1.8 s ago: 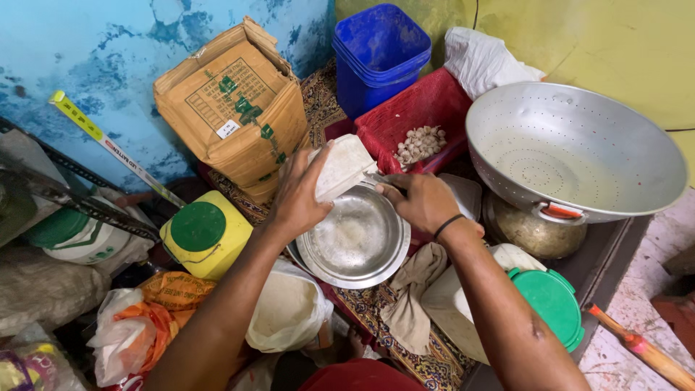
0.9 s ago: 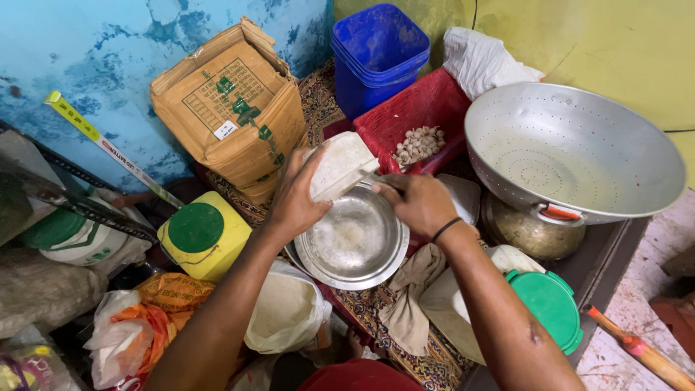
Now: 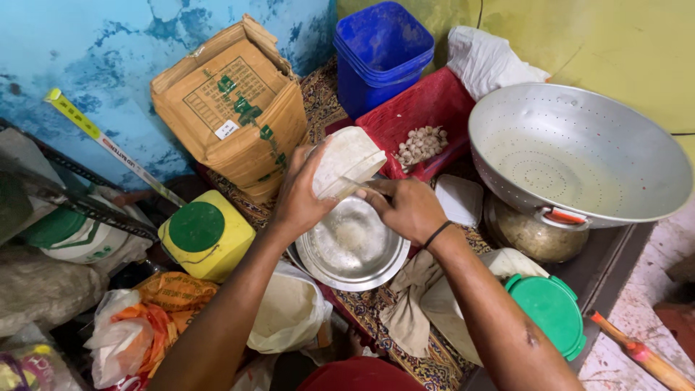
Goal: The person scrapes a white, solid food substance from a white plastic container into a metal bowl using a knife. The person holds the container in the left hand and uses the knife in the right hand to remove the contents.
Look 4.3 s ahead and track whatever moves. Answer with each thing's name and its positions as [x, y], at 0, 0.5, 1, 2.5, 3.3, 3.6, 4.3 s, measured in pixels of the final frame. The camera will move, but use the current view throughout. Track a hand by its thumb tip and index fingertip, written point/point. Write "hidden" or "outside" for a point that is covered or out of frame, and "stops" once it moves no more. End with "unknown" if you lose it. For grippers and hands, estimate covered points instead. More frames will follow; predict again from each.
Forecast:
white plastic container: [347, 162] [349, 162] [344, 165] [338, 175] [329, 192] [336, 187] [346, 202]
knife with orange handle: [391, 195] [403, 200] [407, 195] [396, 196] [411, 198] [412, 207] [416, 211]
left hand: [335, 200]/[326, 137] [336, 202]/[332, 138] [327, 202]/[332, 140] [323, 210]/[316, 148] [313, 215]/[297, 150] [317, 207]/[292, 144] [327, 201]/[320, 159]
right hand: [360, 194]/[365, 188] [365, 197]/[378, 188] [375, 192]/[381, 188] [368, 195]/[372, 189] [386, 194]/[389, 191] [386, 185]/[389, 181] [390, 191]/[402, 179]

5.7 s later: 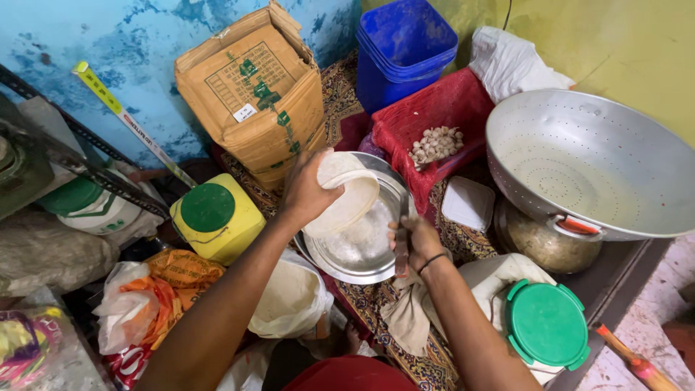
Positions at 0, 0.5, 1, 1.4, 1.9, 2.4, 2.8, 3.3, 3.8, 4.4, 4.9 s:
white plastic container: [339, 194] [336, 200] [333, 211] [331, 213] [336, 210] [342, 206] [347, 200] [350, 180] [349, 170] [346, 174] [345, 177]
knife with orange handle: [403, 234] [405, 187] [403, 173] [401, 180] [404, 180] [405, 182] [408, 184] [411, 180] [418, 179] [412, 179] [412, 184]
left hand: [343, 188]/[330, 149] [355, 192]/[349, 158] [359, 206]/[358, 174] [360, 214]/[357, 182] [362, 210]/[361, 175] [362, 201]/[364, 168] [366, 199]/[368, 165] [367, 185]/[366, 151] [364, 175]/[361, 140] [357, 177]/[359, 139] [353, 172]/[347, 137]
right hand: [406, 218]/[403, 220] [392, 193]/[389, 176] [394, 192]/[384, 172] [394, 194]/[383, 175] [398, 193]/[388, 173] [395, 187]/[391, 170] [397, 189]/[392, 178] [400, 184]/[398, 170] [409, 191]/[398, 170] [399, 187]/[386, 170] [402, 191]/[391, 171]

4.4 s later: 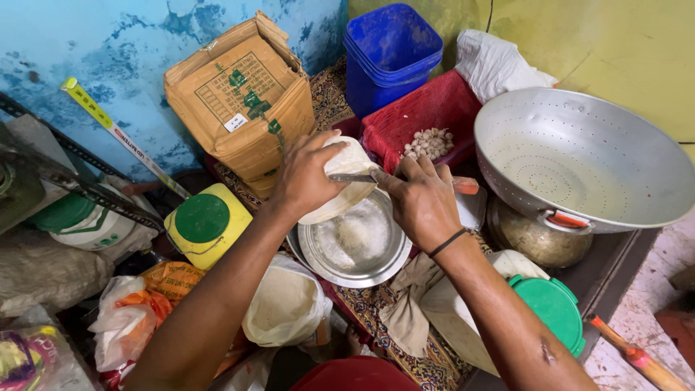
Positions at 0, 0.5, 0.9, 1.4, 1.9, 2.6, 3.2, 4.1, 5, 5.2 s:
white plastic container: [337, 179] [336, 182] [331, 182] [330, 181] [334, 184] [331, 181] [328, 186] [329, 172] [338, 160] [333, 168]
knife with orange handle: [401, 181] [401, 186] [408, 189] [417, 185] [401, 191] [412, 196] [413, 197] [412, 194] [409, 188] [427, 188]
left hand: [347, 182]/[347, 145] [344, 177]/[336, 143] [342, 183]/[335, 150] [336, 186]/[333, 150] [336, 185]/[333, 150] [327, 185]/[323, 147] [322, 191]/[320, 154] [319, 187]/[314, 146] [327, 183]/[323, 136] [322, 188]/[318, 141]
right hand: [389, 190]/[376, 173] [392, 193]/[381, 175] [392, 197]/[382, 178] [402, 192]/[392, 174] [390, 198]/[382, 182] [397, 198]/[392, 180] [401, 203]/[394, 182] [397, 199]/[389, 179] [402, 201]/[390, 178] [416, 193]/[407, 172]

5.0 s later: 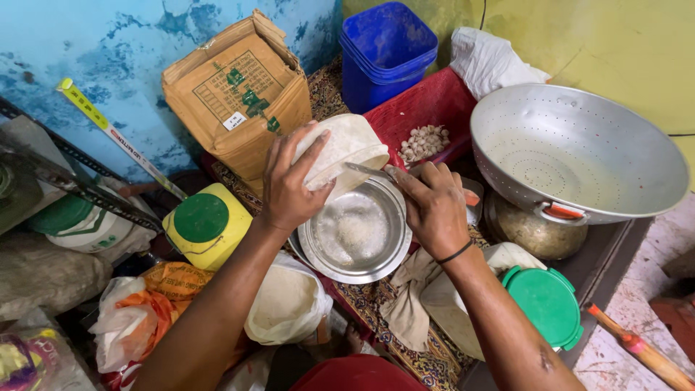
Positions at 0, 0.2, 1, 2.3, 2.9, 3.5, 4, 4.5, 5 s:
knife with orange handle: [410, 181] [428, 181] [418, 185] [416, 183] [416, 202] [409, 199] [397, 204] [396, 205] [385, 213]
left hand: [329, 178]/[325, 132] [324, 183]/[320, 137] [322, 182]/[320, 138] [321, 175]/[316, 130] [346, 192]/[351, 141] [345, 190]/[346, 140] [353, 192]/[349, 140] [351, 193]/[346, 145] [348, 188]/[340, 141]
right hand: [403, 194]/[391, 172] [416, 187]/[408, 167] [407, 189]/[398, 170] [412, 175]/[417, 189] [406, 182]/[411, 208] [398, 181]/[400, 205] [387, 191]/[392, 213] [387, 191]/[391, 210] [373, 199]/[381, 218]

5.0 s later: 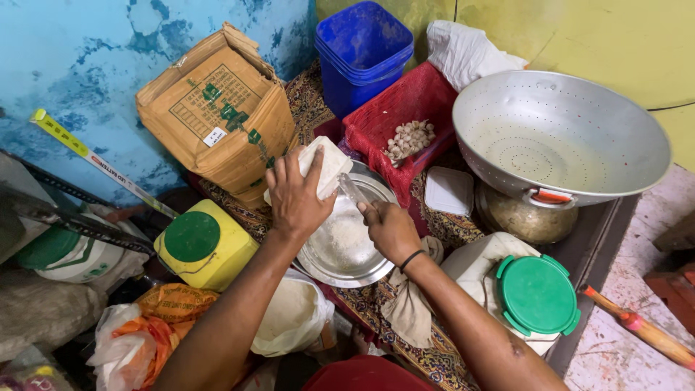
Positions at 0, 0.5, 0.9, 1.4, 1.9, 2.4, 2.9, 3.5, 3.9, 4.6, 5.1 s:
white plastic container: [316, 172] [312, 174] [326, 193] [347, 199] [358, 186] [343, 189] [334, 173] [328, 176] stops
knife with orange handle: [372, 215] [369, 218] [402, 183] [413, 199] [424, 189] [404, 187] [393, 202] [400, 199] [391, 208] [383, 211] [389, 206]
left hand: [333, 193]/[320, 147] [332, 194]/[317, 150] [329, 199]/[305, 157] [340, 191]/[308, 151] [341, 196]/[318, 152] [339, 205]/[311, 153] [328, 208]/[317, 149] [326, 211]/[322, 155] [325, 214]/[320, 157] [326, 210]/[318, 154] [327, 209]/[316, 151]
right hand: [359, 202]/[370, 220] [356, 205]/[366, 224] [400, 185]/[400, 191] [404, 196]/[408, 202] [409, 185]/[410, 182] [396, 181]/[397, 180] [367, 203]/[375, 190] [374, 199]/[383, 185] [365, 209]/[370, 200] [357, 211]/[363, 202] [362, 203]/[370, 199]

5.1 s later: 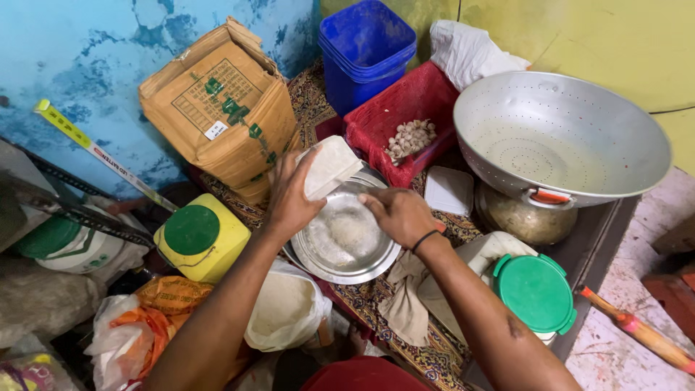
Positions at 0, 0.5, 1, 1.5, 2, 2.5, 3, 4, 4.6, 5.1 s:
white plastic container: [328, 168] [329, 172] [325, 184] [322, 187] [324, 189] [323, 186] [322, 181] [341, 183] [355, 201] [336, 182]
knife with orange handle: [388, 202] [397, 199] [399, 194] [394, 194] [395, 193] [386, 198] [385, 195] [401, 194] [401, 190] [407, 223]
left hand: [326, 203]/[316, 146] [322, 205]/[315, 148] [317, 204]/[305, 148] [311, 203]/[299, 151] [310, 203]/[304, 150] [311, 206]/[309, 152] [312, 203]/[305, 150] [328, 206]/[317, 149] [349, 206]/[330, 156] [333, 202]/[318, 151]
right hand: [361, 198]/[369, 195] [370, 194]/[376, 190] [380, 185]/[384, 187] [368, 189]/[372, 186] [371, 187]/[376, 184] [358, 197]/[365, 193] [364, 191]/[369, 193] [380, 196]/[387, 191] [385, 185]/[389, 172] [400, 201]/[395, 213]

